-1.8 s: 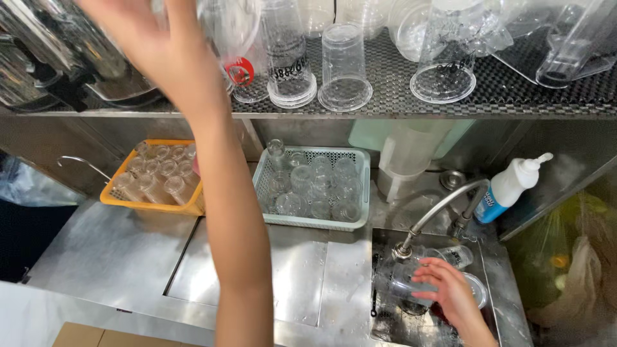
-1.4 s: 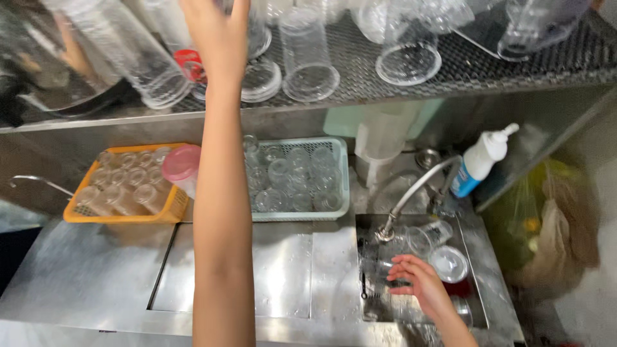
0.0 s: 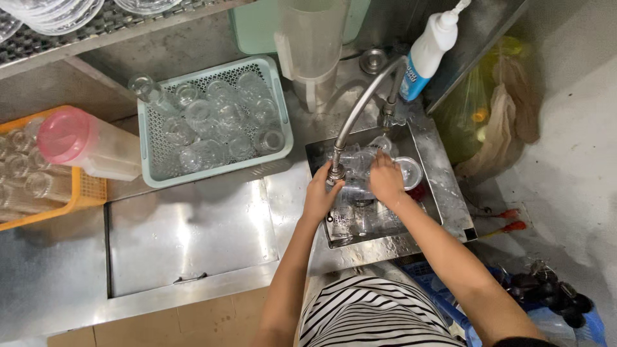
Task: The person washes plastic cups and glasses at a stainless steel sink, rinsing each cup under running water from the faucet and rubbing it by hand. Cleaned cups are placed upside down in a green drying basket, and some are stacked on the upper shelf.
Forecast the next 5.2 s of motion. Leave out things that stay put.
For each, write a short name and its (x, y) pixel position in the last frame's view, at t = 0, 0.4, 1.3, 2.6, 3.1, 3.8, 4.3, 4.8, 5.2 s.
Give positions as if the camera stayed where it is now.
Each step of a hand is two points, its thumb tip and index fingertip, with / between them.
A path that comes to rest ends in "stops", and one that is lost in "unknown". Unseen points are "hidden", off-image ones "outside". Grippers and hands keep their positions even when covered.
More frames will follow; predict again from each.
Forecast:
flexible steel faucet: (359, 106) (368, 106) (372, 103) (376, 107) (382, 108) (375, 107) (365, 103) stops
clear printed plastic cup: (355, 168) (366, 189) (363, 197) (373, 204) (377, 203) (371, 201) (356, 207) (354, 201) (354, 207)
left hand: (344, 182)/(329, 161) (359, 181)/(345, 163) (367, 183)/(355, 166) (375, 183)/(359, 166) (374, 189)/(360, 171) (366, 188)/(352, 173) (361, 191)/(341, 183) (357, 180)/(343, 166) (358, 183)/(343, 170)
right hand: (376, 174)/(376, 155) (379, 201)/(380, 190) (371, 200)/(375, 194) (378, 198)/(381, 194) (386, 199)/(386, 197) (385, 214)/(375, 207) (370, 217)/(360, 209) (367, 203)/(357, 200) (369, 194)/(367, 192)

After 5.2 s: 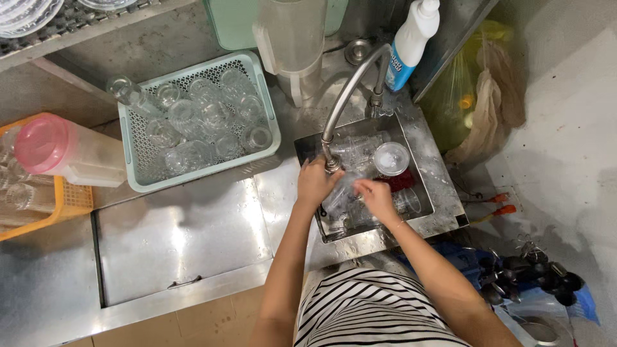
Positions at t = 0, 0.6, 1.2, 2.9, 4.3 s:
flexible steel faucet: (345, 95) (348, 98) (357, 99) (345, 90) (333, 84)
clear printed plastic cup: (341, 196) (356, 201) (346, 189) hidden hidden
clear plastic cup with black print: hidden hidden hidden (337, 188) (336, 174)
left hand: (344, 173)/(330, 162) (348, 182)/(332, 172) (357, 179)/(341, 171) unknown
right hand: (355, 183)/(353, 181) (373, 182)/(369, 186) (341, 184)/(340, 185) (370, 183)/(356, 181) (347, 171)/(344, 162)

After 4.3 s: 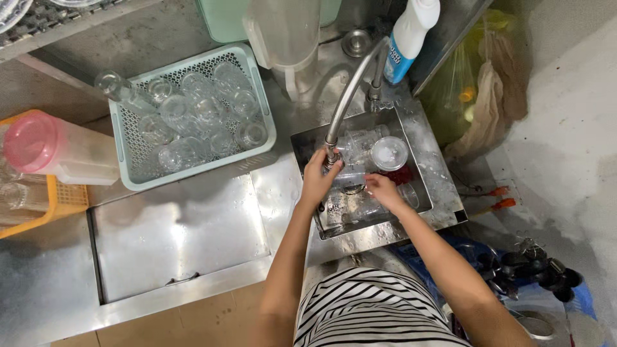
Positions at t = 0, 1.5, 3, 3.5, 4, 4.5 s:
flexible steel faucet: (349, 92) (373, 99) (368, 100) (366, 98) stops
clear plastic cup with black print: (351, 183) (396, 188) (358, 194) (358, 193) (354, 195) (359, 192)
left hand: (342, 161)/(335, 148) (334, 175)/(329, 175) (359, 173)/(349, 168) (359, 176)/(352, 172) (356, 172)/(345, 170) (347, 172)/(338, 164)
right hand: (362, 180)/(359, 170) (407, 211)/(410, 176) (350, 210)/(358, 169) (349, 211)/(356, 169) (350, 214)/(353, 173) (369, 214)/(365, 176)

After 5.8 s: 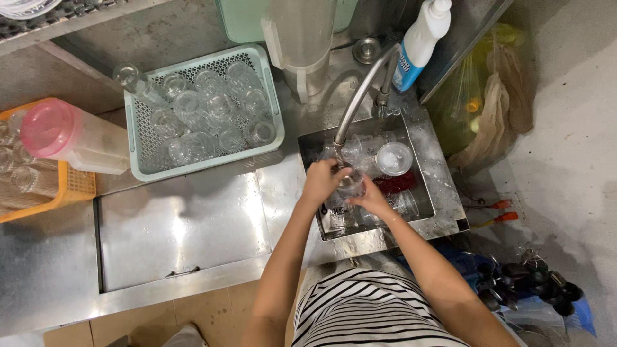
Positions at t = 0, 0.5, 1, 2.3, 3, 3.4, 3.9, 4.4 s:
clear plastic cup with black print: (350, 184) (345, 188) (345, 182) (345, 185) (349, 185) (370, 184) (367, 187) (355, 187)
left hand: (349, 169)/(338, 168) (345, 163)/(334, 162) (345, 167)/(333, 168) (341, 165)/(329, 162) (344, 161)/(335, 153) (344, 161)/(334, 152) (350, 168)/(344, 164) (344, 165)/(334, 160)
right hand: (339, 201)/(350, 167) (336, 202)/(347, 166) (333, 198)/(340, 164) (338, 201)/(345, 165) (345, 205)/(350, 173) (375, 206)/(388, 174) (383, 170)/(368, 173) (365, 167)/(350, 177)

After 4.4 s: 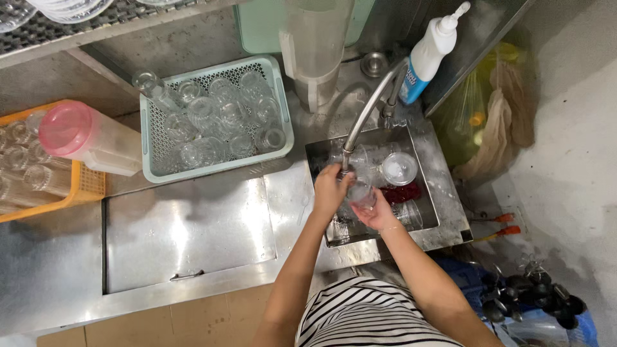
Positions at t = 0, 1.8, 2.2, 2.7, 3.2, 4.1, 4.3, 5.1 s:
clear plastic dome lid: (399, 169) (399, 169) (389, 157) (393, 151) (353, 182) (346, 178) (346, 173) (349, 162)
left hand: (353, 175)/(344, 171) (331, 177)/(320, 154) (346, 169)/(335, 154) (356, 164)/(338, 148) (338, 167)/(348, 166) (331, 162)/(339, 163) (328, 150)/(342, 154) (337, 153)/(341, 147)
right hand: (372, 178)/(357, 187) outside (386, 164)/(386, 153) (385, 162)/(387, 161) (352, 193)/(357, 190) (345, 174)/(348, 175) (339, 181)/(335, 175) (347, 174)/(338, 166)

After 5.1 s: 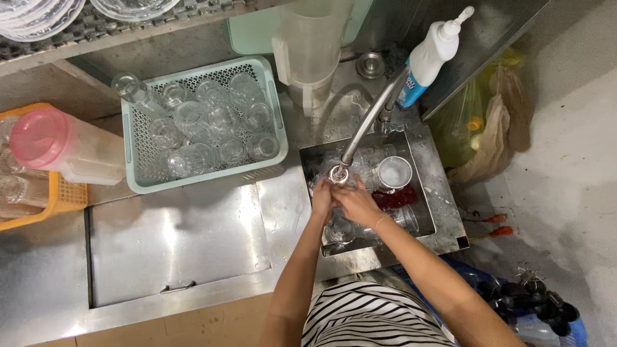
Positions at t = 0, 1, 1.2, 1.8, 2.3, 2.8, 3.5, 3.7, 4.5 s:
clear plastic dome lid: (341, 185) (346, 191) (341, 192) (343, 185) (347, 188) (344, 138) outside outside hidden
small clear cup: hidden hidden hidden hidden hidden hidden (330, 220) (330, 220) (349, 196)
left hand: (329, 176)/(333, 168) (337, 178)/(338, 173) (328, 170)/(336, 172) (332, 168)/(342, 177) (329, 165)/(338, 164) (346, 186)/(348, 177) (321, 194)/(324, 184) (317, 191)/(320, 181) (338, 184)/(336, 168)
right hand: (340, 201)/(330, 193) (357, 166)/(347, 172) (341, 178)/(343, 172) (340, 172)/(340, 159) (358, 172)/(355, 163) (392, 212)/(385, 203) outside outside (351, 218)/(344, 204)

